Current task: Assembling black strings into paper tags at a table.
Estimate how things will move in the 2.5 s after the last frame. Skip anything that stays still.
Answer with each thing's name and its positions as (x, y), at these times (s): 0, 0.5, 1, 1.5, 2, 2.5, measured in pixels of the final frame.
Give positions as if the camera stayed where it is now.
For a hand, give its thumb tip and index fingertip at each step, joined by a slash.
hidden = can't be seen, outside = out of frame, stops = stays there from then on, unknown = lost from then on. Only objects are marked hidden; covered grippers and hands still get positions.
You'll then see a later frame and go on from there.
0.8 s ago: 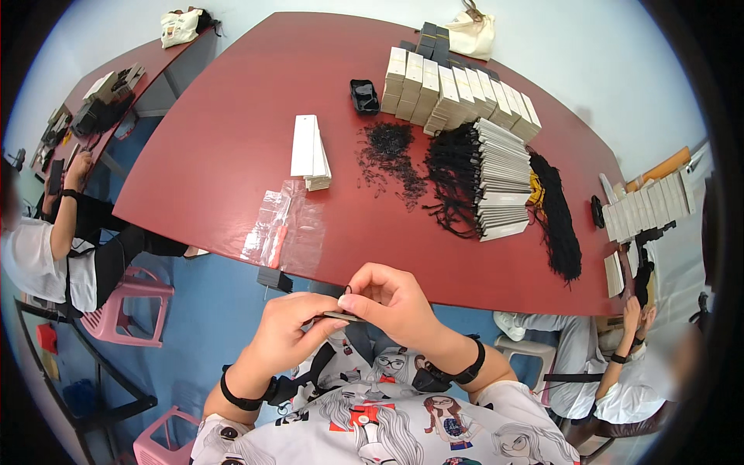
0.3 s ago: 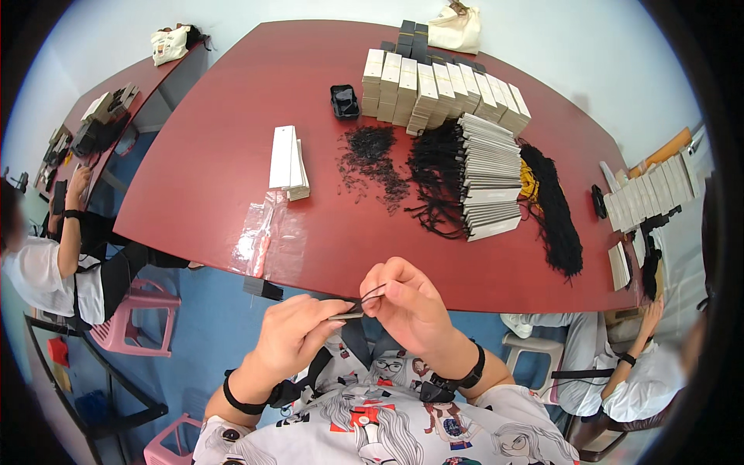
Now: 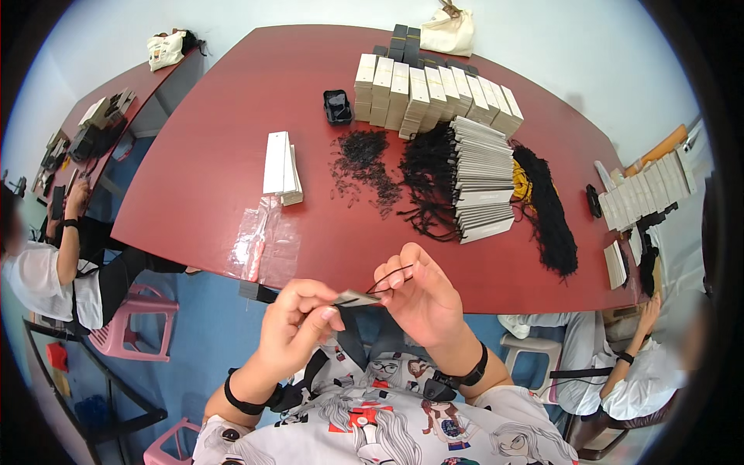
paper tag set with black face: (355, 299) (358, 294) (368, 305) (369, 296) (361, 288) (380, 301)
black string loop: (384, 280) (345, 295) (358, 301) (394, 280) (406, 275) (394, 265)
left hand: (328, 310)/(336, 291) (330, 307)/(329, 271) (339, 309)/(351, 262) (375, 311)/(380, 287) (364, 294)/(376, 269) (382, 312)/(397, 280)
right hand: (419, 265)/(413, 274) (379, 303)/(382, 246) (364, 298)/(360, 266) (411, 278)/(405, 250) (440, 274)/(431, 259) (420, 237)/(422, 235)

